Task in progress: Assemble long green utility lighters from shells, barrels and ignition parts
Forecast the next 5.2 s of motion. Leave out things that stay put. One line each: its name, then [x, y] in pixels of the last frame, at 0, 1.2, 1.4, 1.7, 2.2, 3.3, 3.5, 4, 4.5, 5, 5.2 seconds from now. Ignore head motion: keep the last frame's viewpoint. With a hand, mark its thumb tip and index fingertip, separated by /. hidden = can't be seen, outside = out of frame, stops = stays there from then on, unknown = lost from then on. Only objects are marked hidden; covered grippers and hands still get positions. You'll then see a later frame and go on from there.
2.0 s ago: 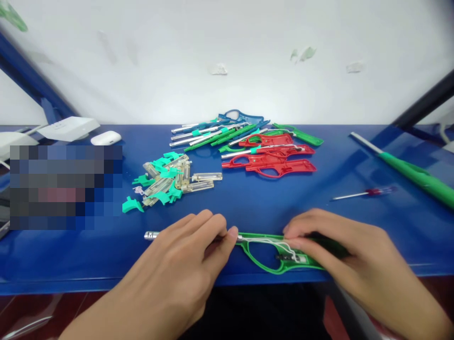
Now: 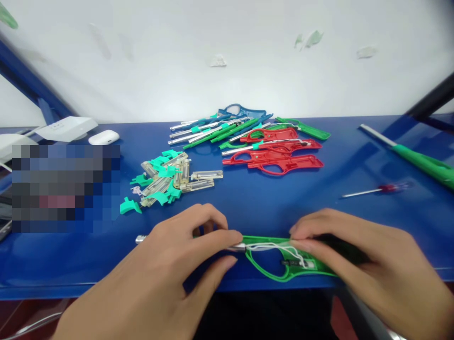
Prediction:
left hand: [220, 247]/[247, 243] [191, 249]/[253, 245] [194, 248]/[249, 246] [195, 248]/[245, 245] [220, 249]/[240, 239] [211, 242]/[235, 242] [210, 240]/[235, 241] [213, 245]/[238, 246] [196, 248]/[240, 241] [199, 254]/[240, 245] [204, 254]/[241, 245]

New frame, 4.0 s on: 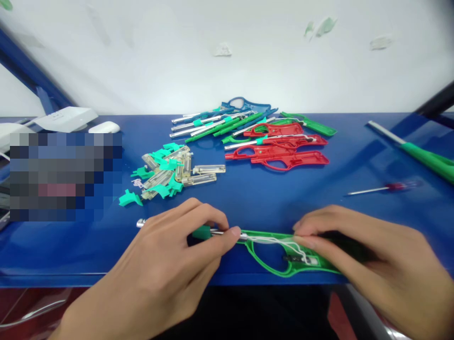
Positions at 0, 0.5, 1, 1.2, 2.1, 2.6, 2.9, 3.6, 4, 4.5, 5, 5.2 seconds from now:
green lighter shell half: [293, 253] [294, 253] [293, 253] [293, 253] [293, 253] [289, 256] [290, 242] [289, 243] [290, 244] [291, 243] stops
left hand: [215, 239]/[241, 240] [198, 242]/[243, 235] [201, 248]/[243, 239] [206, 248]/[244, 240] [211, 246]/[239, 245] [226, 246]/[233, 266] [215, 251]/[237, 252] [194, 250]/[242, 244] [192, 252]/[244, 243] [188, 253]/[245, 240] [191, 248]/[244, 243] [199, 248]/[244, 243]
right hand: [301, 233]/[300, 242] [302, 234]/[302, 243] [301, 233]/[300, 242] [301, 234]/[299, 243] [302, 235]/[300, 242] [306, 256]/[294, 235] [277, 276]/[260, 250] [285, 258]/[253, 250] [288, 256]/[254, 250] [286, 260]/[253, 251] [290, 261]/[253, 245] [286, 262]/[251, 247]

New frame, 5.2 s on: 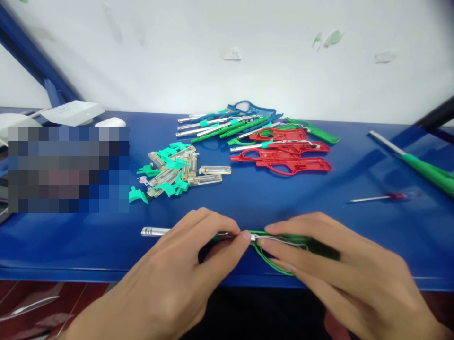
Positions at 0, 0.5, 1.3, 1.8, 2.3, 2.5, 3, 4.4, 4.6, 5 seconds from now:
green lighter shell half: [298, 243] [300, 244] [288, 275] [287, 275] [282, 279] [288, 260] [279, 270] stops
metal barrel with teal slider: [211, 235] [212, 235] [213, 238] [213, 238] [216, 243] [214, 243] [208, 248] [204, 239] stops
left hand: [206, 247]/[251, 244] [204, 248]/[251, 239] [198, 249]/[253, 243] [199, 250]/[253, 245] [204, 249]/[257, 247] [219, 249]/[258, 245] [223, 254]/[255, 241] [187, 253]/[242, 239] [191, 251]/[243, 238] [193, 248]/[242, 232]
right hand: [291, 264]/[257, 248] [289, 263]/[258, 253] [294, 264]/[262, 254] [294, 263]/[262, 253] [291, 265]/[266, 258] [285, 260]/[273, 250] [288, 247]/[267, 250] [280, 246]/[262, 248] [277, 245]/[259, 249] [276, 245]/[264, 247]

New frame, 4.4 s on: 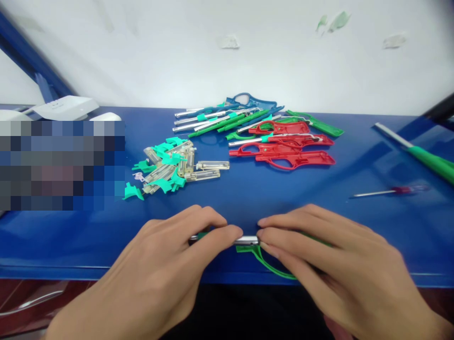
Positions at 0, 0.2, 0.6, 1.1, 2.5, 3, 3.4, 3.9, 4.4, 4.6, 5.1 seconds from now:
green lighter shell half: [275, 267] [275, 267] [276, 268] [276, 269] [286, 244] [286, 236] [269, 272] stops
metal barrel with teal slider: [200, 237] [199, 237] [199, 237] [200, 239] [203, 227] [206, 214] [201, 227] [201, 233] stops
left hand: [183, 251]/[240, 236] [187, 248]/[240, 235] [189, 246]/[239, 229] [187, 249]/[240, 234] [198, 236]/[237, 228] [191, 230]/[238, 223] [205, 234]/[242, 230] [201, 239]/[244, 238] [202, 240]/[247, 238] [202, 241]/[247, 238] [207, 242]/[245, 240]
right hand: [279, 244]/[260, 246] [275, 243]/[257, 246] [275, 243]/[261, 244] [274, 241]/[264, 249] [268, 229]/[256, 237] [265, 224]/[254, 230] [266, 243]/[251, 247] [267, 245]/[252, 253] [264, 245]/[251, 251] [264, 245]/[249, 250] [267, 244]/[246, 246]

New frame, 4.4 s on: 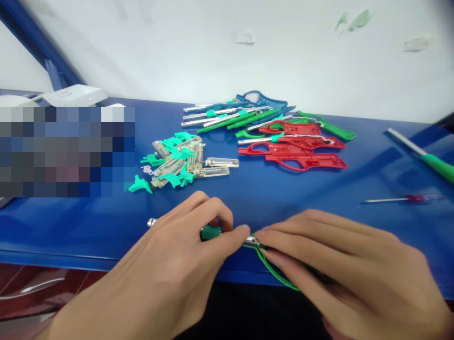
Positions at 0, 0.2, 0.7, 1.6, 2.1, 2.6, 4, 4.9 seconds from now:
green lighter shell half: [281, 276] [280, 276] [280, 276] [273, 273] [299, 273] [309, 271] [306, 261] [301, 285]
metal barrel with teal slider: [209, 232] [209, 233] [208, 232] [202, 236] [200, 237] [204, 234] [200, 242] [202, 243]
left hand: [211, 238]/[257, 239] [211, 239]/[257, 238] [215, 240]/[256, 241] [230, 237]/[235, 269] [228, 257]/[245, 259] [221, 246]/[246, 233] [226, 246]/[253, 249] [225, 245]/[250, 247]
right hand: [275, 247]/[261, 252] [276, 247]/[259, 251] [279, 247]/[255, 246] [269, 249]/[258, 257] [269, 287]/[256, 256] [304, 312]/[283, 246] [323, 275]/[301, 246] [290, 302]/[267, 259]

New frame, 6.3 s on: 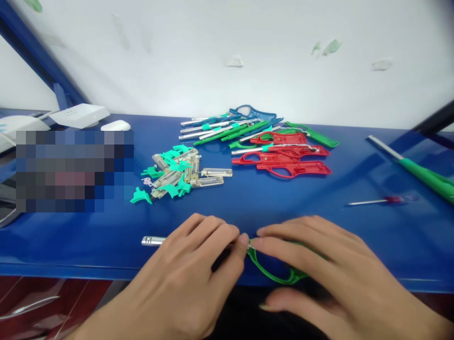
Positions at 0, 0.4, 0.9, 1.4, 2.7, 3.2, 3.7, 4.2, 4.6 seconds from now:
green lighter shell half: [289, 272] [300, 260] [299, 261] [305, 259] [296, 246] [296, 246] [301, 248] [301, 251] [302, 253]
metal barrel with teal slider: [199, 243] [199, 242] [200, 243] [200, 243] [201, 230] stops
teal plastic trigger: [170, 190] [170, 190] [170, 190] [170, 190] [172, 187] [200, 210] [272, 240] [271, 246] [276, 253]
left hand: [230, 252]/[247, 250] [224, 253]/[249, 247] [226, 255]/[250, 246] [221, 248]/[249, 243] [174, 186]/[179, 185] [193, 217]/[201, 198] [280, 245]/[292, 239] [276, 253]/[290, 248] [274, 252]/[291, 253]
right hand: [274, 296]/[257, 249] [346, 282]/[314, 270] [345, 291]/[306, 273] [351, 270]/[323, 253] [302, 250]/[291, 248] [306, 250]/[292, 245] [313, 252]/[292, 246] [334, 259]/[299, 253] [336, 258]/[299, 253]

